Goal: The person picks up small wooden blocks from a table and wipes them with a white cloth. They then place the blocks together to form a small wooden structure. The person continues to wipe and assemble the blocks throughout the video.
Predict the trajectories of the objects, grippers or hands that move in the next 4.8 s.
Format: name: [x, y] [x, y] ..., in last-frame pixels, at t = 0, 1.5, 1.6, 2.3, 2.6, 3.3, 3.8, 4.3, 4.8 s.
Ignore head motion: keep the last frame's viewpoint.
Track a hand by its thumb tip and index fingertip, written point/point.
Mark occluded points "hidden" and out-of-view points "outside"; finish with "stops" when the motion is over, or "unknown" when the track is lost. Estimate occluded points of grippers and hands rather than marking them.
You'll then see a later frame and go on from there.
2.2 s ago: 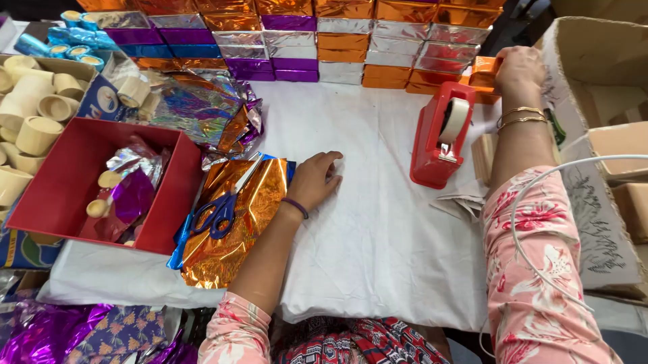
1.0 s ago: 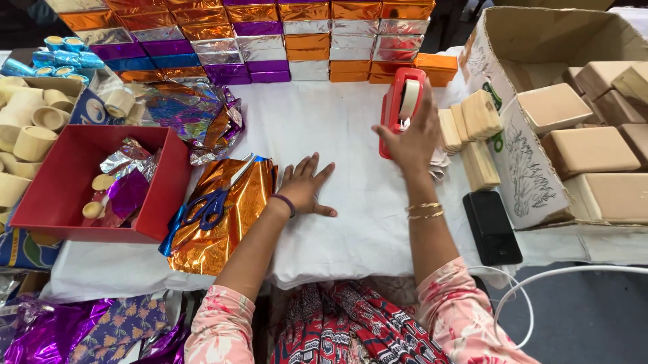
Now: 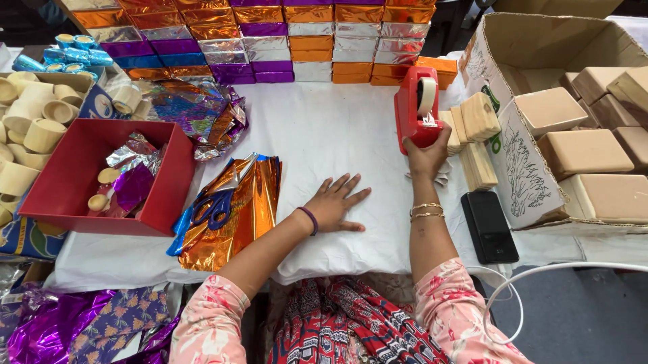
pale wooden block: [480, 116] [480, 116] [480, 116] [480, 116] [480, 116] [460, 108] [465, 99] [354, 109] [330, 157]
small white cloth: [441, 173] [441, 173] [441, 173] [441, 173] [441, 173] [441, 173] [441, 173] [441, 173] [407, 176]
left hand: [364, 232]/[369, 189] [366, 228]/[372, 183] [366, 228]/[372, 183] [365, 184]/[368, 161] [223, 129]/[259, 120] [275, 130]/[293, 125] [386, 193]/[381, 190] [339, 125]/[343, 131] [323, 179]/[330, 136]
right hand: [404, 136]/[436, 121] [451, 63]/[448, 65] [455, 59]/[451, 60] [383, 44]/[378, 30] [278, 185]/[277, 182] [476, 105]/[469, 92] [466, 119]/[485, 70] [341, 135]/[363, 90] [410, 170]/[407, 161]

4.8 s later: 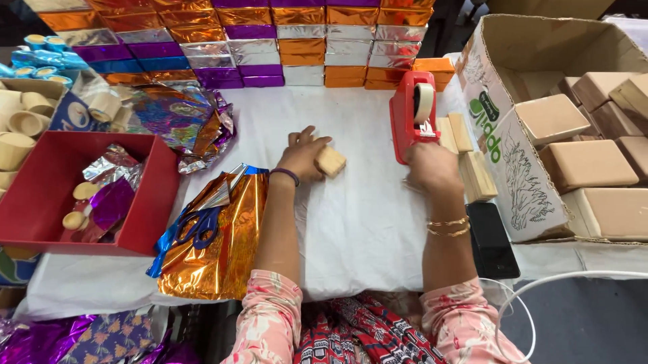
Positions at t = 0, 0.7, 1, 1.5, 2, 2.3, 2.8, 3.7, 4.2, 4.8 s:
pale wooden block: [330, 161] [350, 148] [352, 152] [351, 149] [346, 151] [334, 152] [337, 151] [355, 148] [340, 152] [356, 150]
small white cloth: [414, 183] [423, 164] [349, 129] [356, 119] [368, 132] [346, 146] [352, 140] [326, 148] [351, 141] [331, 140]
left hand: [323, 186]/[330, 139] [354, 170]/[345, 135] [349, 171]/[337, 126] [349, 154]/[344, 129] [344, 179]/[335, 131] [342, 165]/[332, 139] [339, 169]/[330, 143] [334, 161]/[326, 146] [342, 170]/[332, 145] [334, 168]/[330, 127]
right hand: [416, 177]/[412, 166] [433, 136]/[425, 124] [379, 116]/[381, 110] [361, 127]/[365, 119] [373, 129]/[366, 119] [344, 154]/[337, 141] [358, 145]/[350, 131] [337, 157]/[326, 144] [351, 145]/[344, 136] [338, 158]/[331, 151]

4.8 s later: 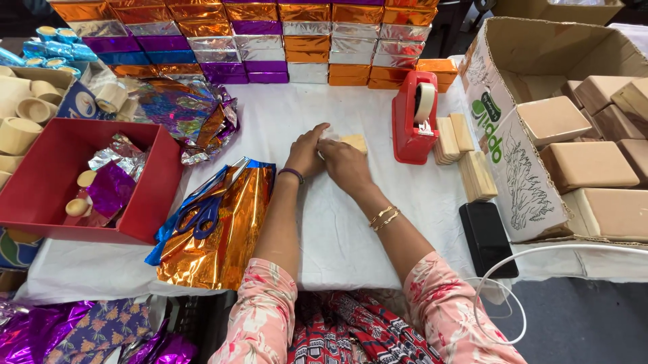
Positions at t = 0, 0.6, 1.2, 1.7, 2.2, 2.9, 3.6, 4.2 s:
pale wooden block: [350, 145] [332, 147] [346, 141] [337, 129] [331, 132] [323, 134] [310, 126] [327, 142]
small white cloth: [327, 135] [352, 129] [329, 140] [352, 125] [342, 123] [335, 137] [317, 140] [338, 124]
left hand: [330, 164]/[327, 123] [337, 168]/[329, 129] [328, 156]/[329, 124] [343, 131]/[339, 121] [325, 116]/[332, 111] [311, 112]/[323, 111] [294, 112]/[309, 107] [314, 114]/[330, 114]
right hand: [333, 153]/[326, 146] [343, 139]/[341, 132] [329, 151]/[321, 144] [353, 123]/[355, 113] [342, 133]/[344, 121] [335, 147]/[332, 135] [326, 148]/[322, 136] [335, 136]/[334, 126]

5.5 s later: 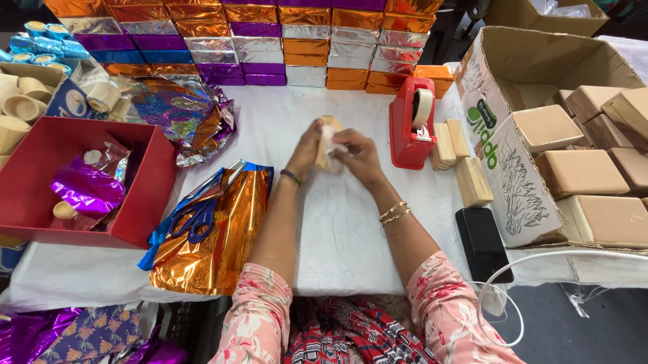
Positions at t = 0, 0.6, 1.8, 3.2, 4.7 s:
small white cloth: [332, 144] [348, 126] [345, 137] stops
left hand: [314, 119]/[325, 116] [325, 118]/[339, 117] stops
right hand: [331, 155]/[330, 143] [341, 140]/[344, 131] [339, 145]/[343, 138] [343, 140]/[347, 135] [343, 141]/[347, 135]

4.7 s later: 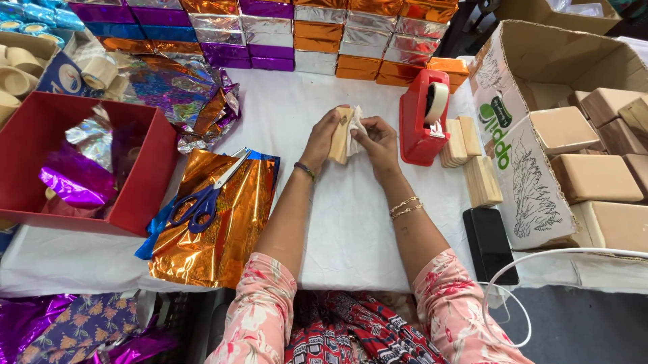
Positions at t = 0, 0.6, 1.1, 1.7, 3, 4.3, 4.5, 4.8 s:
pale wooden block: [340, 134] [334, 126] [330, 125] [334, 124] [333, 119] [338, 126] [324, 121] [318, 120]
small white cloth: [355, 127] [346, 147] [343, 143] [340, 148] [333, 140] [354, 124] [346, 121] [336, 142]
left hand: [335, 111]/[350, 108] [324, 107]/[339, 102] [320, 105]/[335, 98] [318, 105]/[333, 100] [322, 106]/[334, 99] [332, 111]/[335, 103] [302, 106]/[313, 100] [307, 107]/[317, 104]
right hand: [351, 133]/[355, 126] [344, 142]/[348, 135] [343, 140]/[347, 134] [337, 150]/[338, 138] [337, 144]/[337, 131] [350, 128]/[353, 120] [342, 135]/[345, 125] [340, 144]/[338, 133]

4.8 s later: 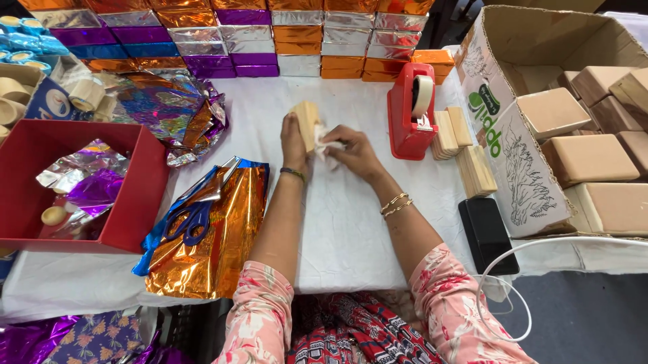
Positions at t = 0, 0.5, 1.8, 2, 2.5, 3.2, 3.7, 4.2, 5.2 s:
pale wooden block: [307, 125] [316, 127] [327, 132] [316, 129] [331, 133] [329, 135] [314, 127] [312, 124] [320, 130]
small white cloth: [325, 146] [325, 145] [344, 131] [327, 145] [349, 129] [347, 123] [328, 154] [330, 138] [333, 135]
left hand: [294, 114]/[304, 109] [299, 111]/[311, 105] [324, 115]/[333, 109] [300, 109]/[307, 106] [311, 112]/[324, 104] [337, 118]/[339, 110] [321, 113]/[320, 102] [320, 113]/[309, 113] [299, 109]/[308, 106]
right hand: [330, 148]/[326, 137] [329, 151]/[324, 141] [343, 135]/[342, 125] [328, 150]/[324, 139] [344, 130]/[346, 123] [346, 132]/[346, 122] [330, 149]/[331, 141] [332, 142]/[332, 133] [334, 142]/[331, 131]

